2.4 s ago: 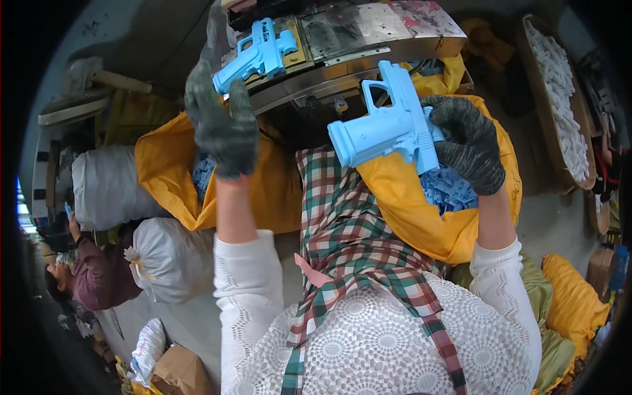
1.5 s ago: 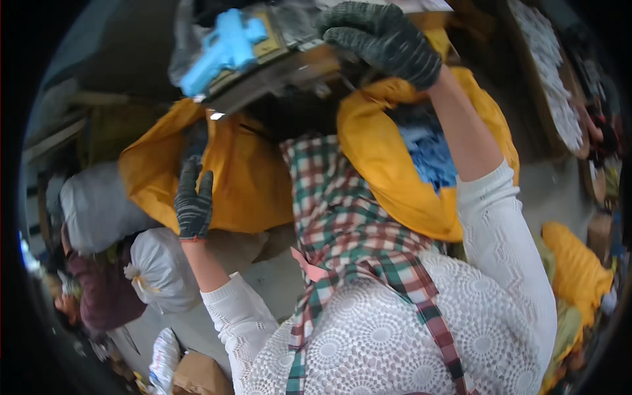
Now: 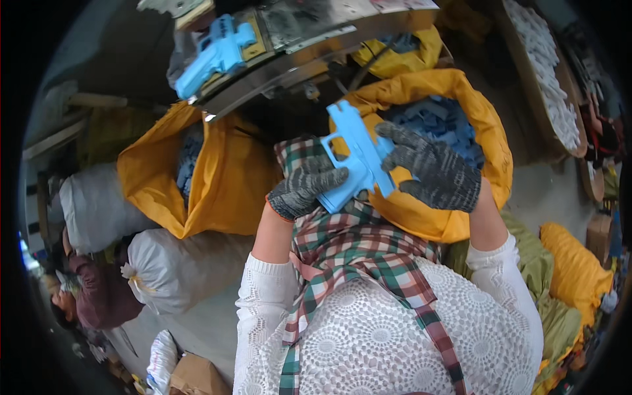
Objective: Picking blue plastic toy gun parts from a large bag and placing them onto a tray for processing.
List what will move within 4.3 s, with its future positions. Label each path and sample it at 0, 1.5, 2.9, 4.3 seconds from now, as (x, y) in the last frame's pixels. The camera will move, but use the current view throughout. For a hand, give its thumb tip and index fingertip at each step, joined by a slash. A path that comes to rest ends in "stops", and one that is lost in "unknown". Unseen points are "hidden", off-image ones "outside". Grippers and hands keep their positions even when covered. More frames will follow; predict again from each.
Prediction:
blue toy gun shell: (357, 158) (217, 52) (217, 52) hidden
blue toy gun shell: hidden hidden (379, 122) (211, 50)
left hand: (344, 173)/(350, 158) (223, 177)/(217, 161) (195, 75)/(166, 59) (291, 195)/(290, 169)
right hand: (403, 177)/(393, 162) (412, 117)/(395, 103) (412, 158)/(414, 106) (414, 159)/(417, 149)

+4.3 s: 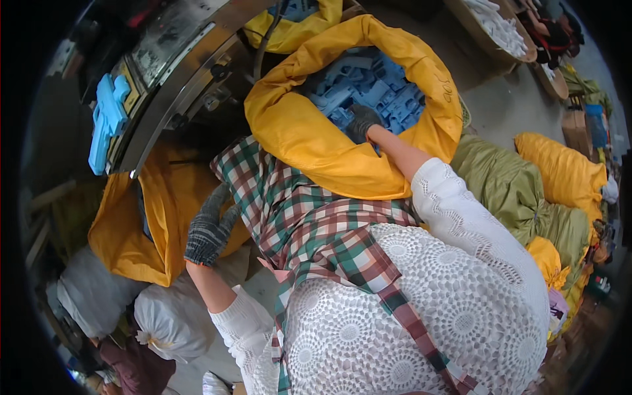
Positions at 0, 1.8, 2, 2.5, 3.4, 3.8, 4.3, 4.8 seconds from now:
blue toy gun shell: (107, 117) (101, 216) hidden hidden hidden hidden hidden hidden
blue toy gun shell: hidden (111, 113) (99, 128) (108, 118) stops
large yellow sack of blue parts: (355, 109) (355, 109) (355, 109) (355, 109) (373, 100) (384, 101) (426, 97) (406, 112)
left hand: (234, 211)/(224, 186) (114, 232)/(90, 242) (130, 240)/(101, 250) (197, 198)/(172, 186) (285, 118)/(288, 106) (293, 115)/(276, 95) (346, 100)/(381, 68) (348, 109)/(347, 107)
right hand: (352, 120)/(353, 107) (155, 98)/(130, 78) (125, 106)/(110, 96) (315, 151)/(329, 108) (341, 139)/(353, 86) (370, 132)/(375, 125) (408, 177)/(406, 167) (399, 193)/(405, 168)

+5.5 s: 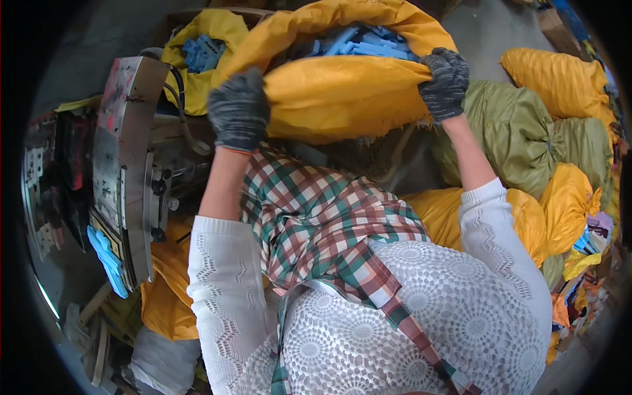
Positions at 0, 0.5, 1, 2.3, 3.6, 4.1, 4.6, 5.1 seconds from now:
blue toy gun shell: hidden hidden hidden hidden hidden (209, 268) (187, 299) (234, 306)
large yellow sack of blue parts: (341, 71) (355, 76) (351, 84) (288, 188) (256, 257) (261, 257) stops
left hand: (266, 97)/(259, 76) (332, 140)/(327, 91) (309, 128)/(308, 122) (183, 229)/(145, 230) (306, 312)/(287, 289) (206, 275)/(188, 268) (212, 295)/(196, 273) (213, 289)/(222, 268)
right hand: (429, 71)/(426, 59) (425, 101)/(420, 79) (405, 142)/(395, 115) unknown

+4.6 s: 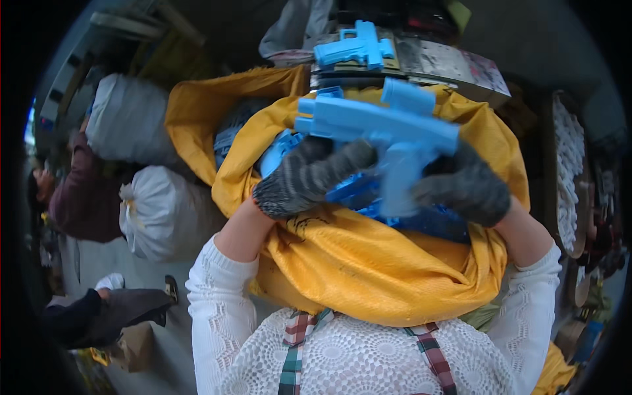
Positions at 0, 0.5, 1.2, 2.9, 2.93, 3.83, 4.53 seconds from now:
blue toy gun shell: (390, 136) (365, 194) (434, 237) (367, 44) (369, 44) (375, 42) (375, 42)
blue toy gun shell: hidden hidden hidden hidden hidden (372, 103) (397, 106)
large yellow sack of blue parts: (370, 207) (370, 207) (377, 202) (400, 188) stops
left hand: (362, 164)/(361, 139) (363, 164)/(367, 167) (330, 289)/(335, 272) (309, 87)/(299, 65) (315, 88)/(305, 69) (303, 110)/(302, 86) (335, 48)/(324, 19)
right hand: (419, 189)/(408, 148) (413, 208)/(402, 187) (467, 257)/(470, 226) (399, 43)/(391, 27) (402, 47)/(393, 30) (412, 125)/(396, 92) (425, 136)/(423, 103)

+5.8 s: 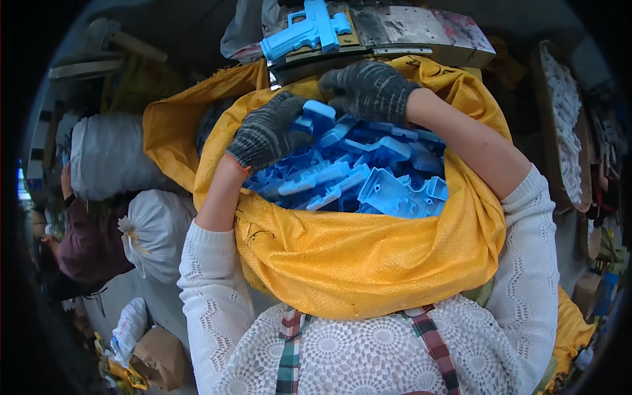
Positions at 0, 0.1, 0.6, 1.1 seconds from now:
blue toy gun shell: (316, 118) (313, 126) (314, 125) (282, 113)
left hand: (311, 140)/(304, 103) (310, 149)/(303, 110) (270, 128)/(274, 103) (255, 143)/(238, 103)
right hand: (334, 103)/(330, 86) (333, 119)/(322, 103) (331, 89)/(322, 76) (339, 129)/(321, 72)

